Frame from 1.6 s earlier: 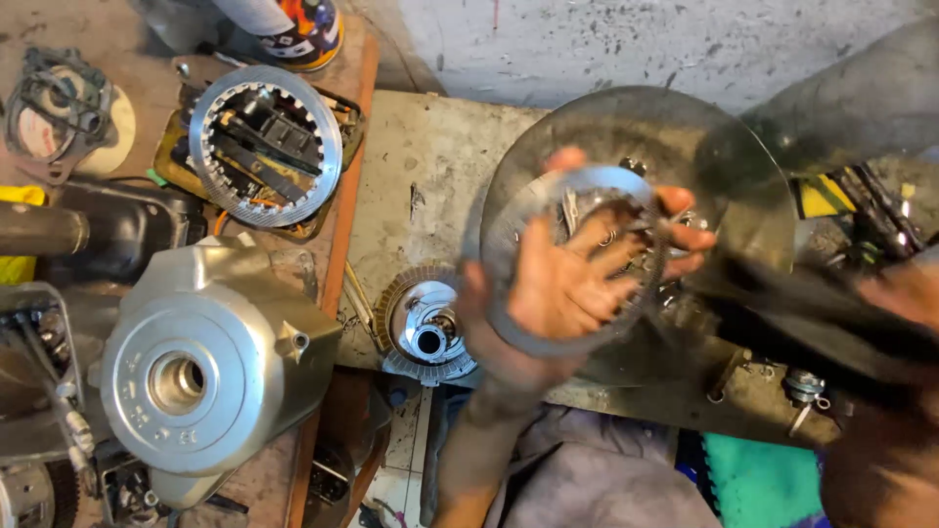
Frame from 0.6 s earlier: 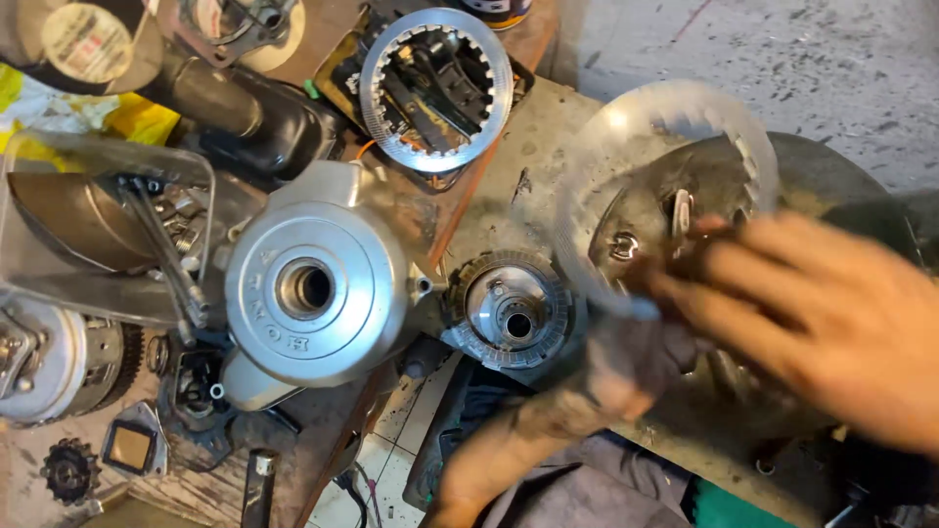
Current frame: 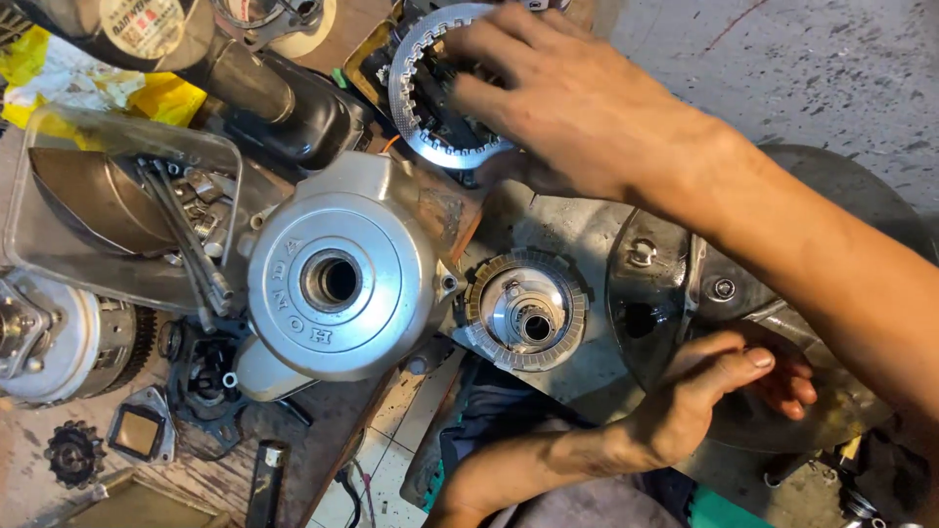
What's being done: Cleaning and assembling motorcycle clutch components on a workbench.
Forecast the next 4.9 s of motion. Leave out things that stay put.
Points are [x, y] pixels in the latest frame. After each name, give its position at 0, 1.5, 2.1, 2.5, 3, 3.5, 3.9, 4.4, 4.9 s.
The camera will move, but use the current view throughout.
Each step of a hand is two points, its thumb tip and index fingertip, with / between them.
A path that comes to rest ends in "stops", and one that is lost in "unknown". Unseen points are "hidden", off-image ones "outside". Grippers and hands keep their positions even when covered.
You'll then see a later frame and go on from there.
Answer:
stack of toothed steel clutch plates: [461, 89] [716, 309] [714, 364] [728, 351] [759, 367] [737, 372] [772, 343] [788, 348] [802, 354]
left hand: [752, 363]/[779, 392] [631, 375]/[610, 245] [624, 371]/[706, 248] [713, 364]/[722, 245] [757, 318]/[797, 268] [755, 277]/[813, 294] [786, 457]/[778, 297] [819, 451]/[826, 299] [836, 464]/[878, 329]
right hand: [505, 165]/[463, 98] [735, 402]/[654, 307] [723, 474]/[750, 295] [747, 385]/[786, 342] [732, 369]/[770, 347] [744, 376]/[775, 351] [823, 359]/[854, 326] [828, 452]/[810, 232] [840, 448]/[786, 253]

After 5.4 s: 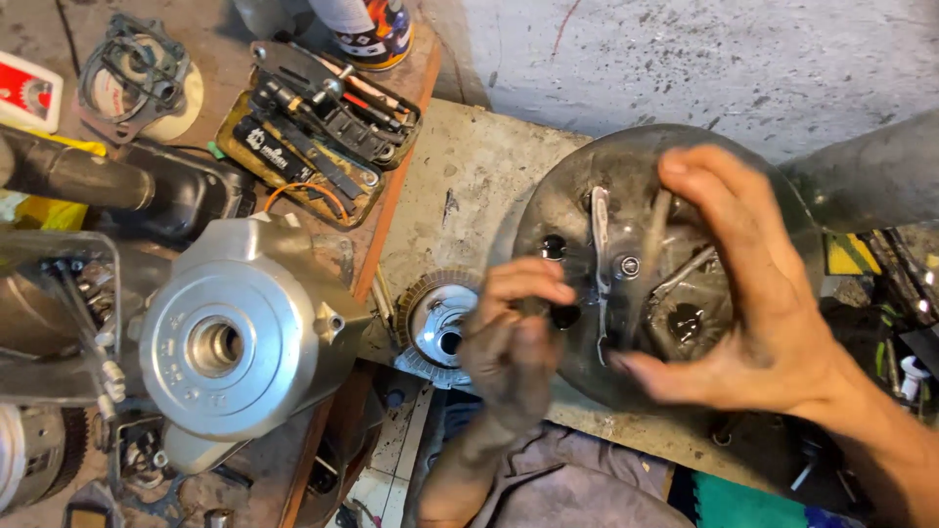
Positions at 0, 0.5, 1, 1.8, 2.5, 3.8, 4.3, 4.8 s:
stack of toothed steel clutch plates: [646, 276] [292, 142] [264, 121] [293, 109] stops
brown clutch friction plate: [443, 323] [443, 323] [443, 323] [443, 323] [456, 310] [531, 279] [647, 274] [706, 307]
left hand: [551, 338]/[565, 337] [644, 400]/[636, 413] [629, 385]/[623, 403] [382, 454]/[371, 423] [410, 341]/[395, 321] [440, 365]/[435, 340] [551, 278]/[569, 187] [622, 256]/[715, 195]
right hand: [625, 352]/[665, 168] [391, 156]/[222, 114] [330, 162]/[211, 107] [497, 343]/[423, 317] [451, 292]/[448, 287] [594, 260]/[586, 227] [706, 318]/[698, 317] [712, 383]/[702, 376]

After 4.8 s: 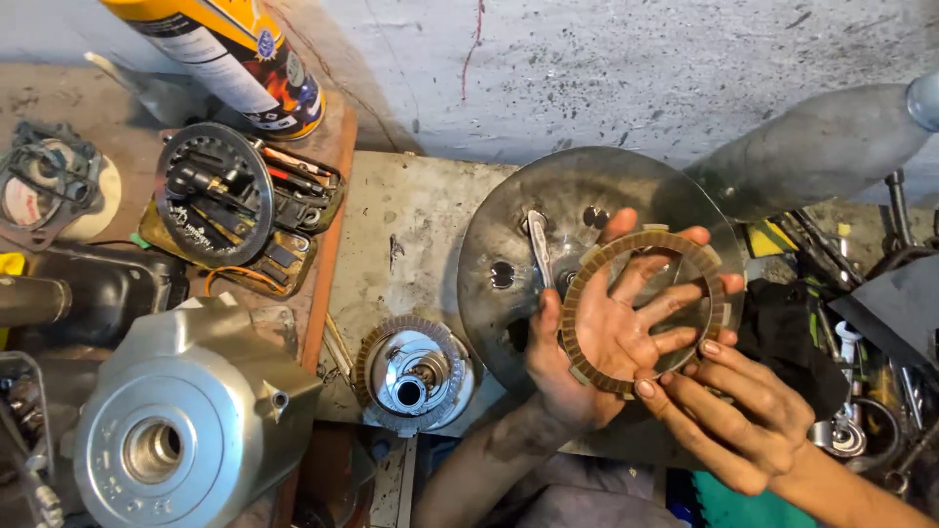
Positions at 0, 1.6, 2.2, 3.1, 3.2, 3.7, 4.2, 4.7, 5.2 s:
brown clutch friction plate: [644, 312] [587, 262] [577, 265] [525, 272] [507, 276] [499, 284] [542, 282] [525, 329] [540, 311]
black cloth rag: [788, 337] [815, 375] [571, 306] [796, 326] [802, 372] [559, 356] [539, 357] [654, 274] [636, 331]
left hand: [535, 291]/[621, 212] [490, 233]/[581, 157] [505, 265]/[587, 212] [404, 252]/[507, 177] [388, 277]/[478, 175] [413, 337]/[457, 210] [487, 348]/[525, 214] [421, 364]/[489, 236] [445, 322]/[537, 209]
right hand: [660, 387]/[646, 385] [885, 434]/[889, 416] [545, 391]/[557, 323] [631, 417]/[630, 404] [636, 399]/[634, 388] [561, 405]/[553, 397] [496, 460]/[522, 391] [657, 283]/[684, 272] [615, 305]/[633, 283]

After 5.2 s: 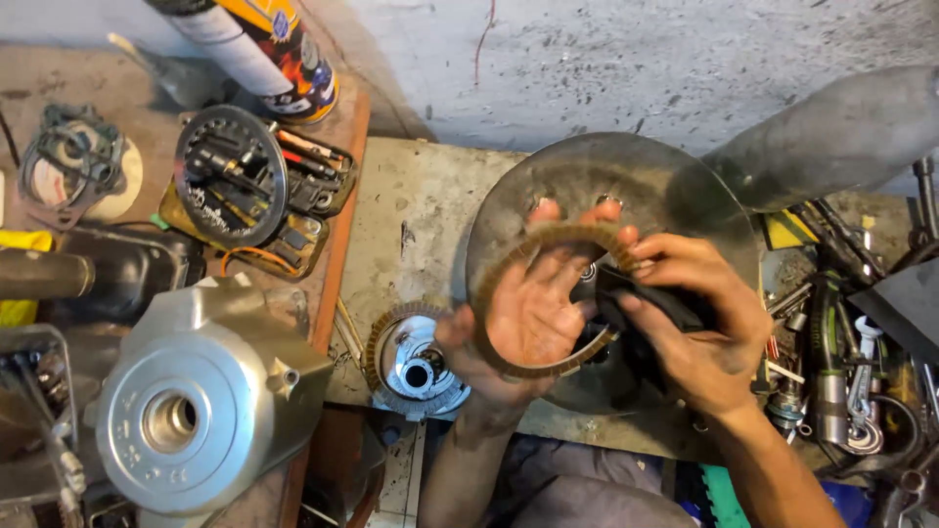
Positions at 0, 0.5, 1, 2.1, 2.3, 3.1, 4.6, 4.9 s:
brown clutch friction plate: [555, 299] [562, 310] [566, 313] [552, 272] [603, 286] [600, 263] [618, 279] [618, 280]
black cloth rag: [653, 315] [665, 312] [662, 299] [686, 342] [722, 361] [557, 303] [635, 381] [638, 381]
left hand: [460, 306]/[553, 197] [477, 310]/[585, 224] [476, 323]/[579, 228] [435, 292]/[483, 182] [434, 318]/[490, 225] [499, 280]/[590, 204] [561, 331]/[632, 227] [559, 328]/[630, 233]
right hand: [630, 295]/[649, 273] [633, 277]/[661, 264] [631, 265]/[667, 252] [637, 335]/[642, 318] [713, 289]/[714, 281] [574, 374]/[551, 346] [605, 330]/[638, 324] [598, 350]/[631, 343]

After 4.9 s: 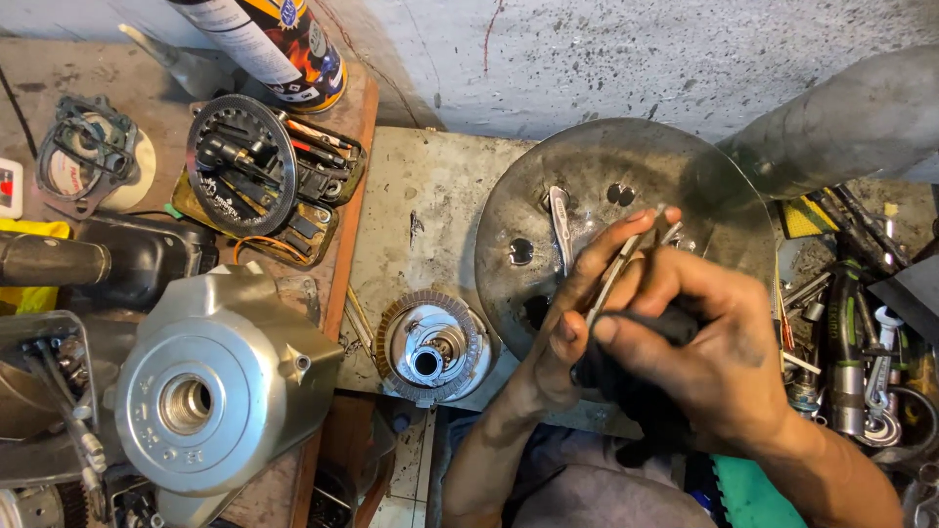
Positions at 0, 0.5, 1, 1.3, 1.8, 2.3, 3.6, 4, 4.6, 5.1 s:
brown clutch friction plate: [622, 271] [635, 304] [590, 288] [618, 361] [425, 257] [222, 183] [220, 168] stops
brown clutch friction plate: [428, 345] [428, 345] [428, 345] [428, 345] [428, 345] [428, 345] [397, 330] [407, 345] [562, 115] [540, 185]
black cloth rag: [643, 374] [653, 348] hidden hidden hidden hidden hidden hidden hidden hidden
left hand: [561, 321]/[635, 224] [488, 248]/[652, 195] [471, 243]/[606, 171] [529, 387]/[609, 235] [581, 377]/[607, 355] [607, 381]/[630, 391] [586, 433]/[594, 418] [573, 516]/[612, 491] [464, 183]/[505, 169] [440, 203]/[481, 186]
right hand: [602, 343]/[636, 336] [686, 309]/[720, 319] [792, 431]/[783, 351] [622, 424]/[598, 335] [442, 354]/[346, 230] [274, 246]/[113, 143] [429, 301]/[415, 284] [433, 354]/[426, 331] [634, 119]/[650, 122] [629, 330]/[633, 258]

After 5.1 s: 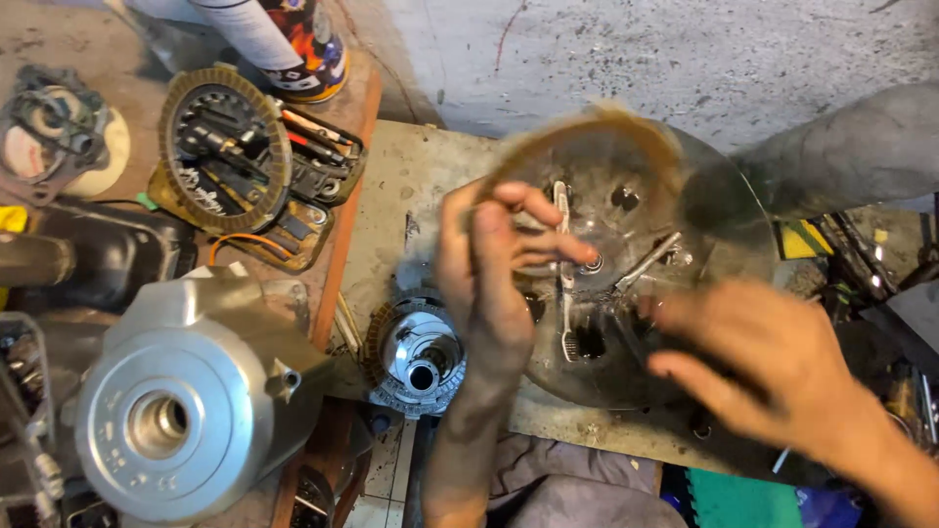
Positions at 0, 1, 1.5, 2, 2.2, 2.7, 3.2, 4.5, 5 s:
brown clutch friction plate: [580, 191] [525, 233] [577, 245] [585, 223] [589, 219] [601, 249] [599, 247] [580, 223] [563, 255]
black cloth rag: hidden hidden [781, 382] [781, 382] [755, 361] [734, 319] [663, 188] [660, 278] [648, 300]
round translucent plastic basin: [624, 267] [753, 446] [837, 391] outside stops
left hand: [480, 207]/[520, 189] [535, 204]/[536, 187] [556, 215]/[575, 207] [527, 202]/[581, 184] [523, 205]/[576, 184] [555, 224]/[586, 214] [572, 244]/[592, 230] [505, 237]/[544, 216] [470, 255]/[552, 149]
right hand: [660, 346]/[669, 271] [915, 478]/[902, 430] unknown

